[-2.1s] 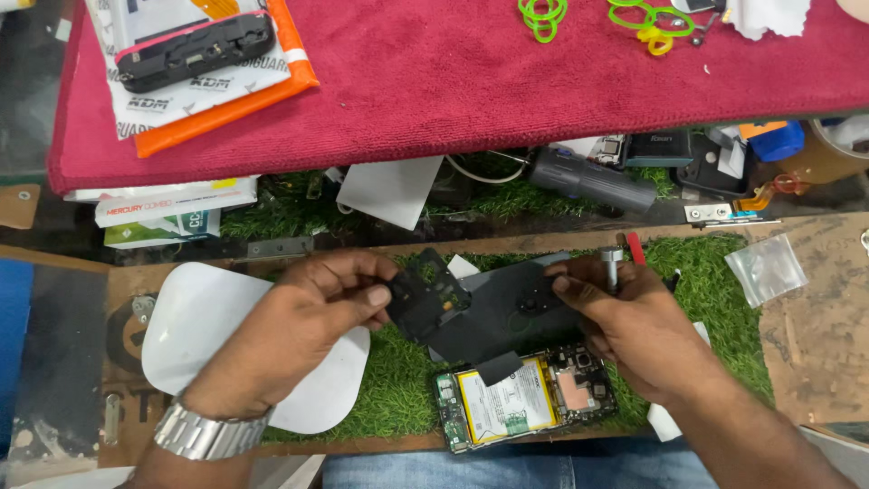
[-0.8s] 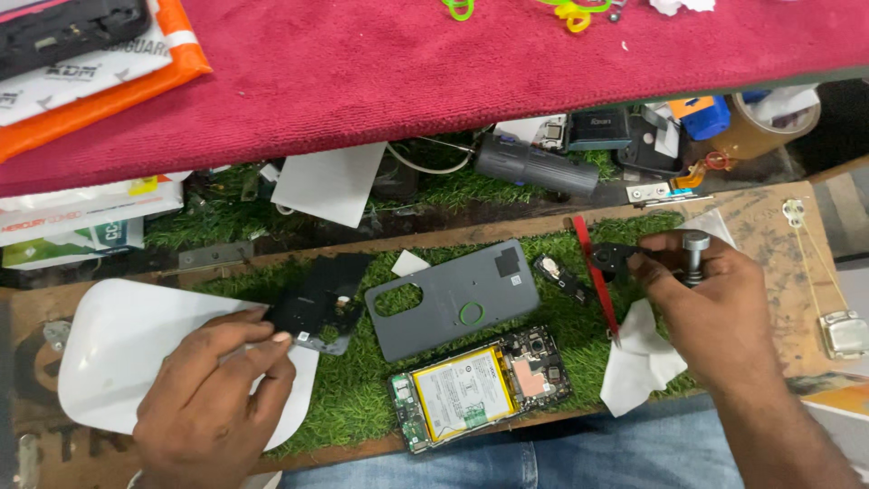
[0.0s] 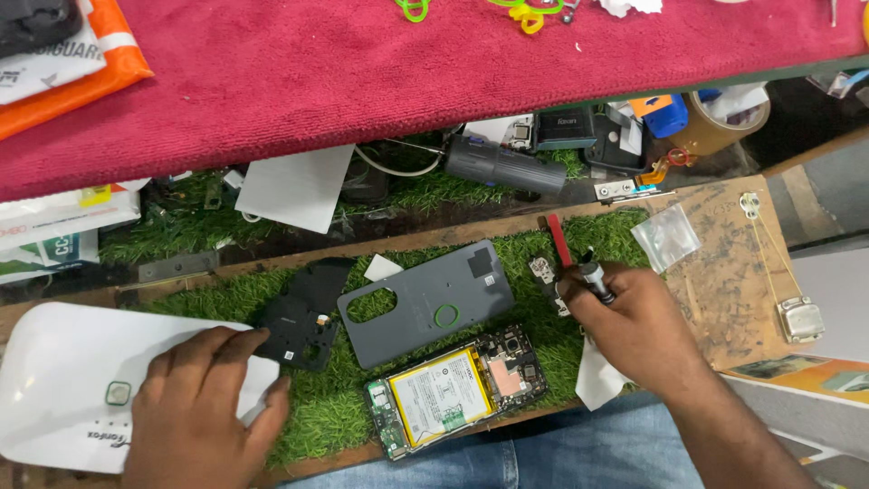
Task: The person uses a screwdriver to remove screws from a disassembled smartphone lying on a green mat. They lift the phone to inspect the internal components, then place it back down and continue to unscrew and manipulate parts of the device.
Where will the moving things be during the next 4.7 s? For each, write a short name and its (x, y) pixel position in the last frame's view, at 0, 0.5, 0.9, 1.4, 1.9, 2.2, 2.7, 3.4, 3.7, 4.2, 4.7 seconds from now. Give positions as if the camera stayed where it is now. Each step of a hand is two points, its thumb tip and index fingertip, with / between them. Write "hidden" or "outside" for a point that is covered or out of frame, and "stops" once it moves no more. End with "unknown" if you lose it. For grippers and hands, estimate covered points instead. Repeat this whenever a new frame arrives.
grey precision screwdriver: (596, 283) (554, 298) (546, 278) (494, 306) (522, 293) (690, 10) outside (587, 238) (537, 278) (526, 274) (637, 280)
silver and black speaker module: (546, 278) (501, 307) (496, 295) (513, 290) (532, 285) (543, 282) stops
left hand: (279, 387)/(255, 336) (467, 320)/(453, 299) (486, 299)/(482, 312) (421, 290)/(425, 296) (434, 342)/(439, 333) (460, 336)/(461, 333) (446, 325)/(451, 313) (402, 305)/(409, 282) (455, 319)/(446, 319) (460, 305)/(461, 297) (439, 285)/(440, 279)
right hand: (569, 293)/(566, 300) (525, 315)/(542, 336) (528, 303)/(541, 304) (493, 326)/(493, 310) (516, 323)/(520, 285) outside outside (584, 225)/(562, 222) (536, 270)/(518, 273) (523, 267)/(506, 269) (644, 268)/(624, 267)

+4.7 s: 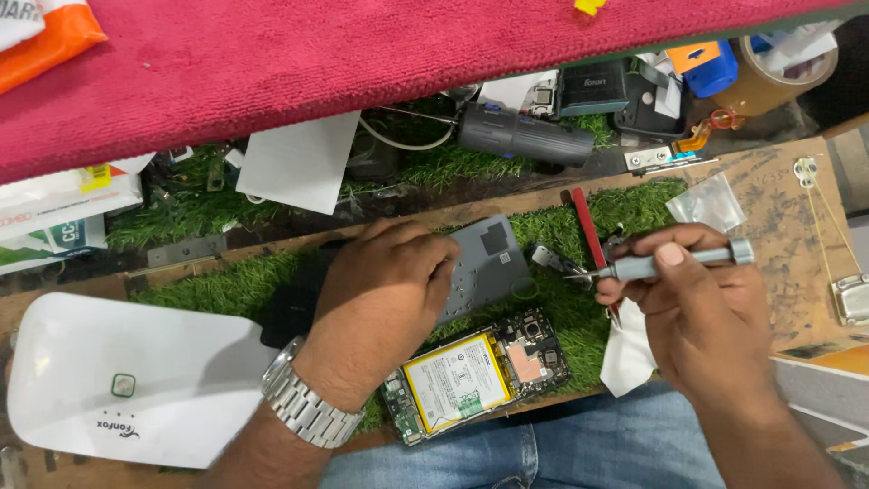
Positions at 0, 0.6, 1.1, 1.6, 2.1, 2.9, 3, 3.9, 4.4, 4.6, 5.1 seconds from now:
grey precision screwdriver: (665, 262) (668, 302) (623, 342) (615, 359) (620, 338) (612, 305) (604, 308) hidden hidden hidden hidden
left hand: (449, 267)/(449, 261) (454, 278)/(451, 264) (528, 377)/(521, 362) (518, 386)/(518, 367) (528, 355)/(515, 344) (536, 386)/(525, 344) (538, 382)/(525, 345) (532, 385)/(529, 353) (534, 386)/(530, 354) (526, 390)/(529, 348) (505, 357)/(494, 346)
right hand: (674, 249)/(651, 248) (678, 292)/(655, 283) (603, 359)/(680, 293) (595, 379)/(659, 319) (593, 351)/(668, 305) (584, 317)/(656, 274) (578, 318)/(645, 278) (586, 349)/(542, 290) (580, 347)/(525, 279) (587, 341)/(544, 271) (579, 331)/(546, 275)

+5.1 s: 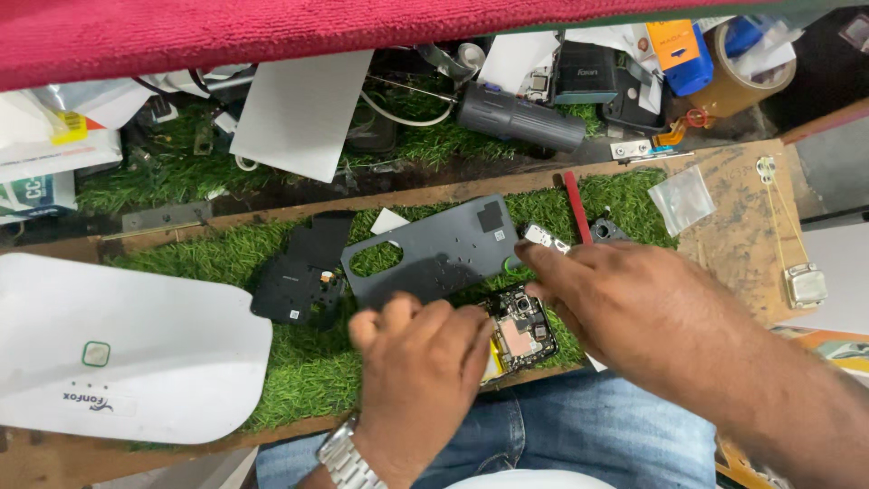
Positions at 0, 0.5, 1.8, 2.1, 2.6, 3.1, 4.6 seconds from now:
grey precision screwdriver: hidden (543, 283) (541, 259) (539, 248) (552, 248) (561, 263) (632, 328)
left hand: (492, 330)/(481, 321) (439, 309)/(429, 303) (469, 297)/(440, 265) (463, 278)/(453, 277) (466, 283)/(457, 257) (471, 285)/(467, 279) (510, 368)/(528, 336)
right hand: (563, 305)/(534, 252) (541, 305)/(551, 264) (517, 278)/(568, 218) (521, 262)/(572, 209) (537, 259)/(586, 205) (543, 282)/(598, 223) (603, 344)/(683, 293)

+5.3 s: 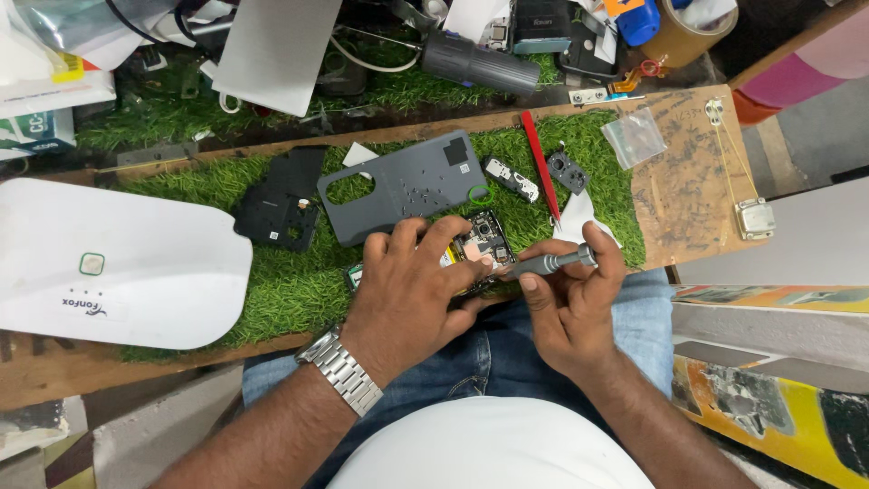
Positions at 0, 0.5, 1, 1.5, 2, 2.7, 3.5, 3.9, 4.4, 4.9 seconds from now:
black plastic motherboard cover with flap: (281, 205) (281, 205) (281, 205) (265, 191) (216, 176) (458, 282) (473, 274) (483, 260) stops
grey precision screwdriver: (550, 262) (598, 231) (616, 221) (609, 223) stops
left hand: (478, 311)/(475, 275) (420, 238)/(416, 223) (546, 171)/(543, 149) (300, 226)/(236, 150) (264, 228)/(178, 145) (436, 266)/(498, 222) (479, 308)/(472, 229) (482, 307)/(482, 237) (484, 306)/(480, 241) (480, 299)/(478, 225)
right hand: (528, 280)/(587, 229) (594, 237)/(647, 194) (636, 222)/(639, 194) (624, 224)/(627, 199) (623, 218)/(631, 185) stops

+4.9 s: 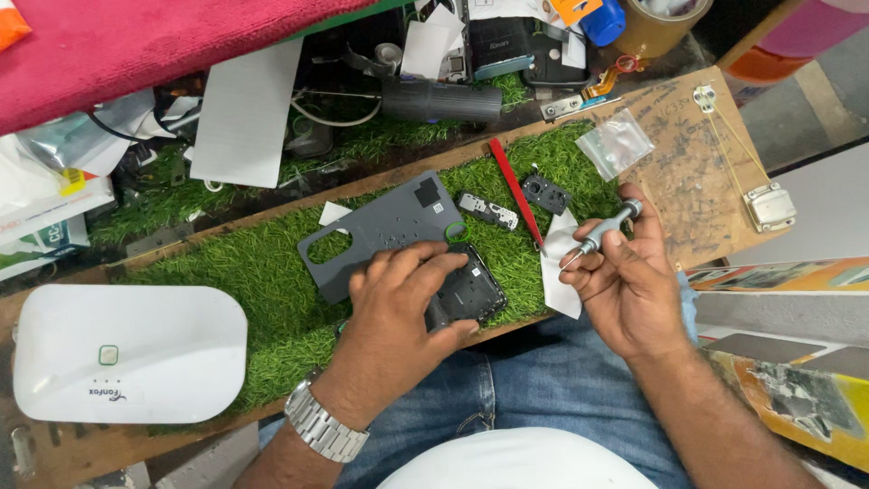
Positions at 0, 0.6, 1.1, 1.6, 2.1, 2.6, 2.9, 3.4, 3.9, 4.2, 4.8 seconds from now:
black plastic motherboard cover with flap: (467, 291) (466, 290) (370, 261) (255, 249) (231, 259) stops
grey precision screwdriver: (603, 232) (601, 231) (563, 270) (512, 319) (505, 321) hidden hidden hidden hidden hidden (470, 311)
left hand: (473, 336)/(460, 262) (482, 342)/(457, 250) (399, 304)/(342, 224) (290, 270)/(212, 206) (449, 360)/(459, 316) (443, 356)/(458, 322) (442, 355)/(455, 321) (432, 356)/(452, 315) (430, 358)/(452, 316) (429, 358)/(451, 316) (438, 368)/(450, 316)
right hand: (617, 235)/(626, 187) (617, 235)/(625, 187) (553, 290)/(602, 222) (517, 328)/(550, 291) (515, 329)/(544, 291) (506, 339)/(490, 305) (505, 334)/(469, 291) (502, 345)/(463, 293) (494, 343)/(443, 269) (498, 348)/(443, 274) (519, 325)/(495, 290)

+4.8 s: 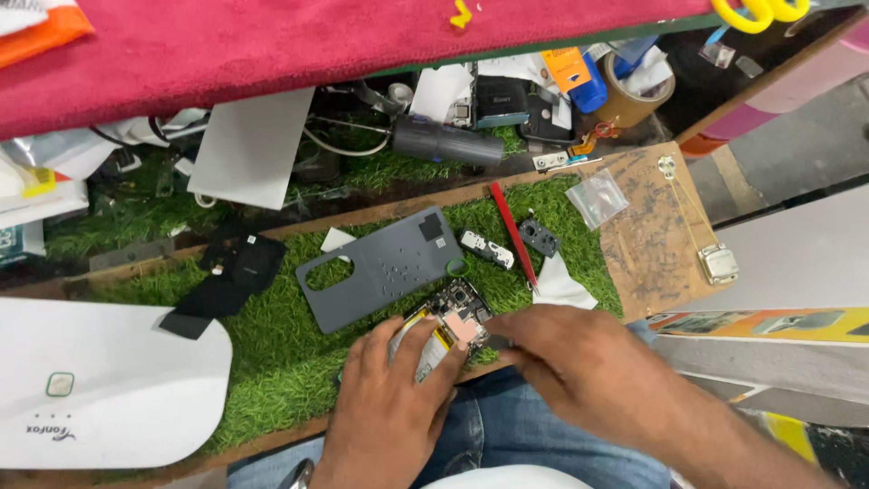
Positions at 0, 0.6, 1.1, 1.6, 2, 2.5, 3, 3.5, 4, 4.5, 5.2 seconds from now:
grey precision screwdriver: (500, 342) (596, 240) (596, 234) (587, 241) stops
opened smartphone with yellow-edged battery: (432, 337) (418, 385) (309, 358) (325, 351) (336, 351) (358, 361) (393, 350) (404, 355) (413, 343) stops
left hand: (442, 398)/(459, 345) (429, 456)/(382, 321) (336, 382)/(297, 287) (326, 352)/(322, 299) (340, 354)/(326, 298) (348, 355)/(342, 307) (361, 368)/(364, 289) (351, 394)/(401, 302) (404, 431)/(405, 296) (364, 407)/(400, 297) (343, 366)/(416, 305)
right hand: (527, 357)/(506, 322) (597, 254)/(613, 244) (604, 257)/(611, 233) (438, 319)/(456, 305) (423, 319)/(440, 311) (529, 254)/(529, 241) (505, 363)/(498, 337) (562, 273)/(570, 257) (546, 274)/(556, 252) (461, 447)/(472, 330) (445, 456)/(464, 333)

